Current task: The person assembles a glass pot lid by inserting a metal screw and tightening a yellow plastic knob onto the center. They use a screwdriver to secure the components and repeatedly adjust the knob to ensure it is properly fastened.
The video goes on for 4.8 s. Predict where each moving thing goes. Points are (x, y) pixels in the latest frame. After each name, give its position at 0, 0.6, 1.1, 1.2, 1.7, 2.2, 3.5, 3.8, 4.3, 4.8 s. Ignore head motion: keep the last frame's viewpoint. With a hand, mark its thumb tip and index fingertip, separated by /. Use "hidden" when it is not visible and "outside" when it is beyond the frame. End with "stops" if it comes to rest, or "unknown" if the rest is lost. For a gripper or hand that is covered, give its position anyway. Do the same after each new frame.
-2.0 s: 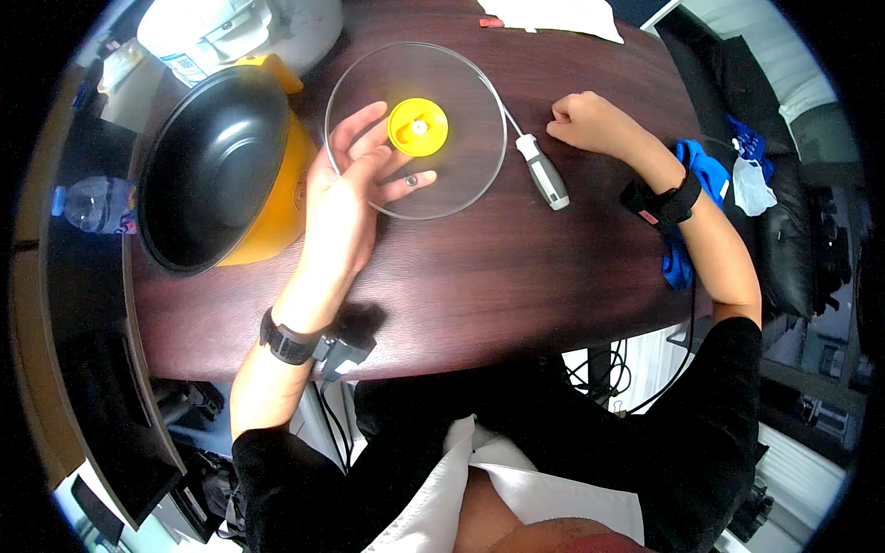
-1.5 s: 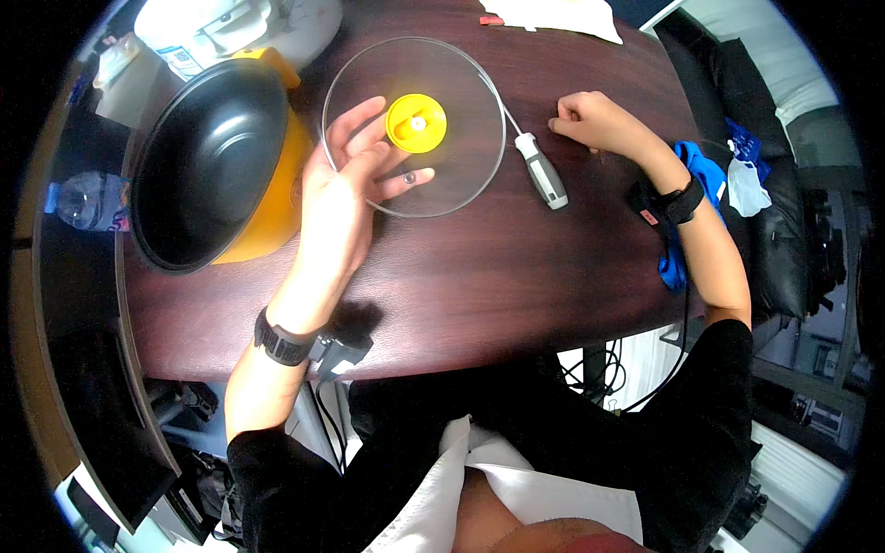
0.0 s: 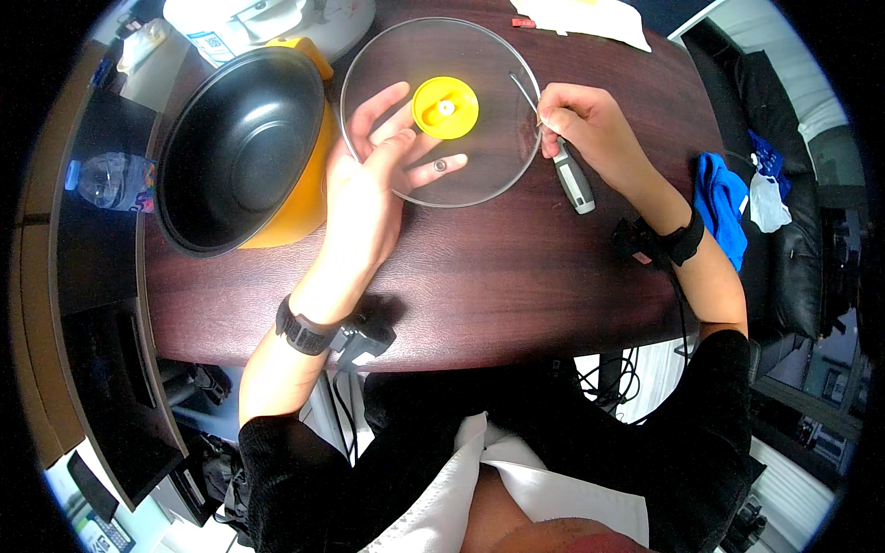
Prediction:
glass pot lid: (441, 112) (438, 111) (434, 112) (435, 112) (434, 115) (433, 115) (450, 125) (449, 126) (456, 128) (460, 132)
yellow plastic knob: (445, 108) (442, 108) (434, 110) (435, 111) (436, 110) (435, 113) (447, 123) (446, 124) (453, 127) (455, 129)
small metal screw: hidden hidden (444, 108) (460, 141) (527, 226) hidden (458, 121) (455, 124) (463, 125) (465, 128)
left hand: (407, 127)/(407, 85) (404, 129)/(405, 89) (408, 126)/(404, 89) (411, 126)/(409, 89) (404, 131)/(401, 91) (404, 131)/(402, 93) (429, 141)/(430, 96) (426, 144)/(430, 100) (435, 146)/(437, 97) (436, 146)/(440, 101)
right hand: (537, 112)/(538, 129) (505, 122)/(515, 125) (454, 108)/(463, 108) (454, 111)/(464, 110) (529, 164)/(551, 163) (526, 231)/(549, 228) (460, 120)/(469, 123) (460, 124)/(472, 122) (471, 126)/(481, 120) (474, 132)/(483, 127)

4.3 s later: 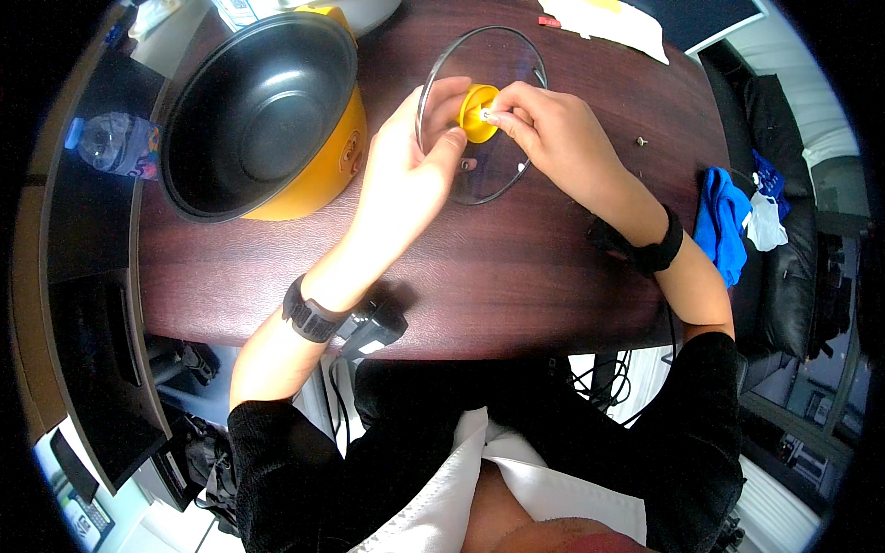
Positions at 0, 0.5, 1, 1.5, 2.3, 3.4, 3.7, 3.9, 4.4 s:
right hand: (494, 116)/(503, 110) (497, 122)/(505, 117) (498, 125)/(508, 120) (496, 129)/(507, 122) (492, 121)/(493, 144) (495, 123)/(504, 132) (498, 121)/(503, 142) (496, 126)/(511, 137) (502, 124)/(496, 148)

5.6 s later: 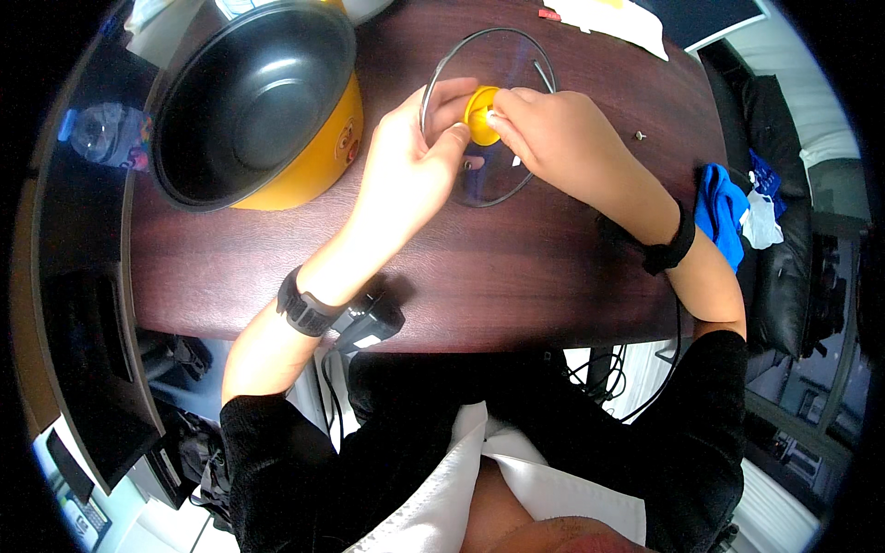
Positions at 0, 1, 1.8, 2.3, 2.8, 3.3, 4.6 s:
glass pot lid: (487, 116) (487, 118) (490, 120) (493, 121) (483, 110) (478, 102) (473, 100)
yellow plastic knob: (481, 115) (483, 116) (485, 117) (487, 118) (479, 109) (473, 101) (470, 99)
gray and white screwdriver: (541, 75) (541, 75) (541, 75) (541, 75) (541, 75) (607, 142) (592, 101)
small metal screw: (491, 115) (491, 115) (497, 119) (495, 119) (485, 112) (479, 102) (476, 100)
right hand: (502, 124)/(507, 112) (501, 128)/(507, 118) (505, 130)/(514, 119) (498, 125)/(505, 133) (554, 129)/(575, 141) (611, 142)/(598, 155) (615, 65)/(572, 78)

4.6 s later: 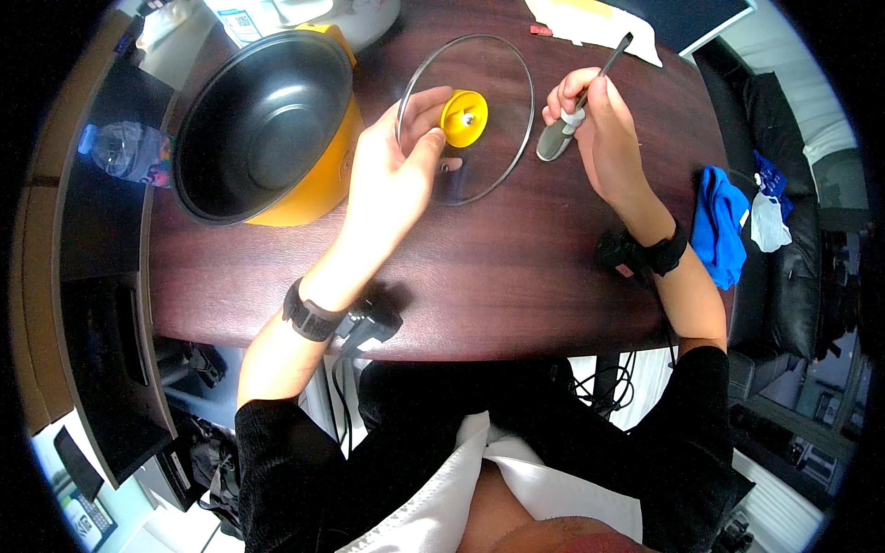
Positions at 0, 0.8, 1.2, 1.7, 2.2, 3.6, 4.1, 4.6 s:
glass pot lid: (466, 120) (474, 121) (465, 116) (466, 115) (463, 112) (475, 115) (462, 107) (454, 93)
yellow plastic knob: (463, 119) (470, 118) (460, 113) (463, 113) (461, 109) (469, 112) (457, 104) (449, 91)
gray and white screwdriver: (575, 113) (543, 124) (549, 189) (544, 179) (544, 191) (528, 136) (563, 181) (532, 85)
small metal screw: (469, 120) (476, 121) (466, 115) (469, 115) (466, 111) (475, 114) (464, 105) (456, 93)
left hand: (436, 127)/(444, 90) (443, 130)/(452, 91) (436, 127)/(444, 89) (438, 126)/(446, 90) (437, 125)/(443, 86) (442, 129)/(451, 88) (432, 120)/(436, 80) (423, 111)/(422, 71)
right hand: (598, 76)/(559, 92) (541, 123)/(547, 154) (514, 146)/(516, 168) (509, 142)/(510, 173) (500, 133)/(499, 175) (509, 133)/(523, 146) (516, 125)/(527, 161) (525, 78)/(505, 101)

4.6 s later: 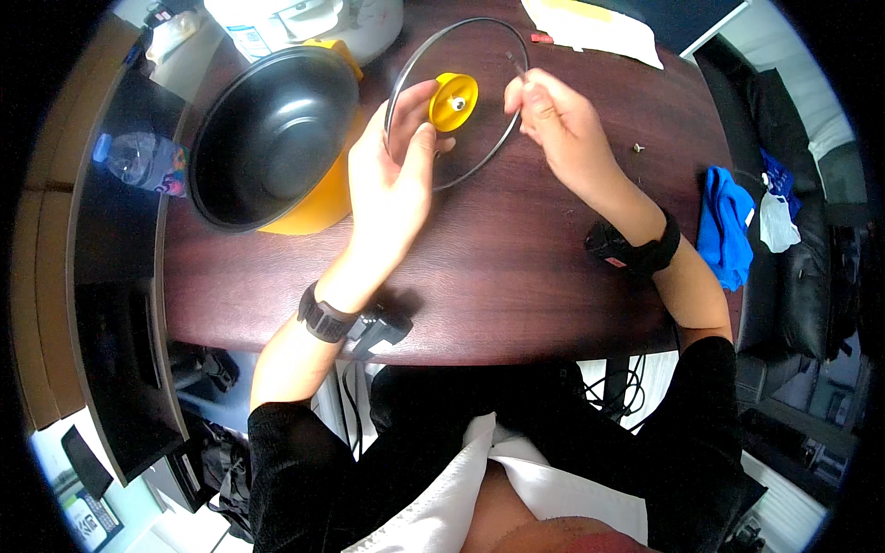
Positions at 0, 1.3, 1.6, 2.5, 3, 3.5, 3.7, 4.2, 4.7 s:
gray and white screwdriver: (531, 94) (565, 122) (536, 102) (575, 110) (493, 120) (493, 111) (492, 113) (498, 118) (496, 130)
right hand: (524, 87)/(507, 110) (501, 113)/(514, 113) (512, 99)/(518, 105) (509, 110)/(510, 103) (494, 122)/(495, 144) (491, 112)/(495, 135) (488, 114)/(498, 138) (496, 121)/(504, 148) (496, 132)/(511, 151)

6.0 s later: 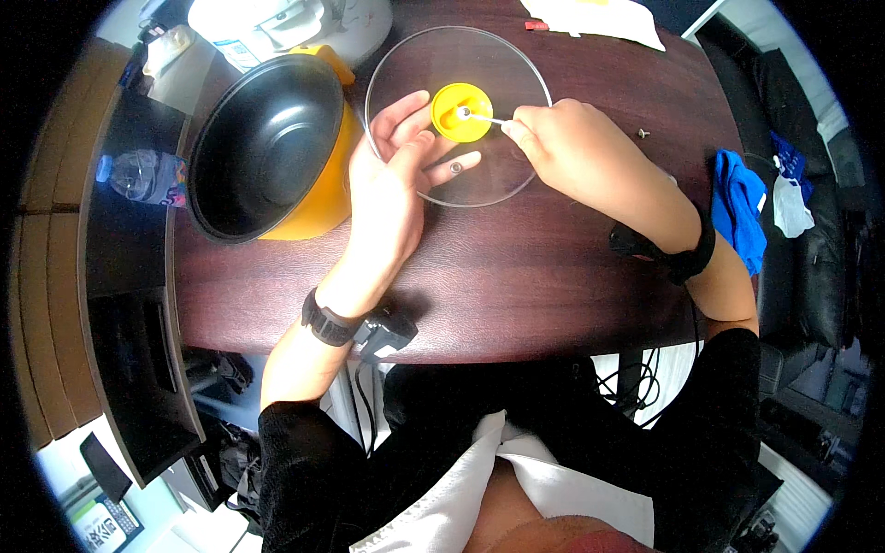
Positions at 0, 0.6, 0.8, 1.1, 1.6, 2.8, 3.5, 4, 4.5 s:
glass pot lid: (459, 116) (454, 110) (451, 107) (455, 113) (451, 104) (443, 95) (443, 104) (442, 114) (446, 122)
yellow plastic knob: (462, 112) (454, 105) (453, 106) (456, 112) (451, 101) (441, 95) (440, 99) (441, 107) (444, 116)
gray and white screwdriver: (503, 123) (495, 116) (492, 114) (581, 122) (501, 113) (576, 96) (560, 93) (587, 120) (608, 128)
small metal screw: (465, 112) (460, 106) (458, 106) (462, 113) (457, 102) (451, 97) (601, 302) (601, 302) (592, 297)
left hand: (425, 130)/(424, 98) (424, 126)/(416, 91) (426, 127)/(418, 90) (428, 130)/(424, 94) (422, 125)/(418, 89) (416, 125)/(408, 82) (421, 123)/(409, 87) (413, 124)/(412, 96) (413, 125)/(416, 103)
right hand: (514, 130)/(528, 138) (493, 120)/(514, 138) (492, 118)/(513, 137) (514, 116)/(520, 115) (500, 115)/(512, 139) (498, 99)/(510, 96) (561, 97)/(560, 104) (591, 158)/(598, 150) (596, 306)/(603, 284)

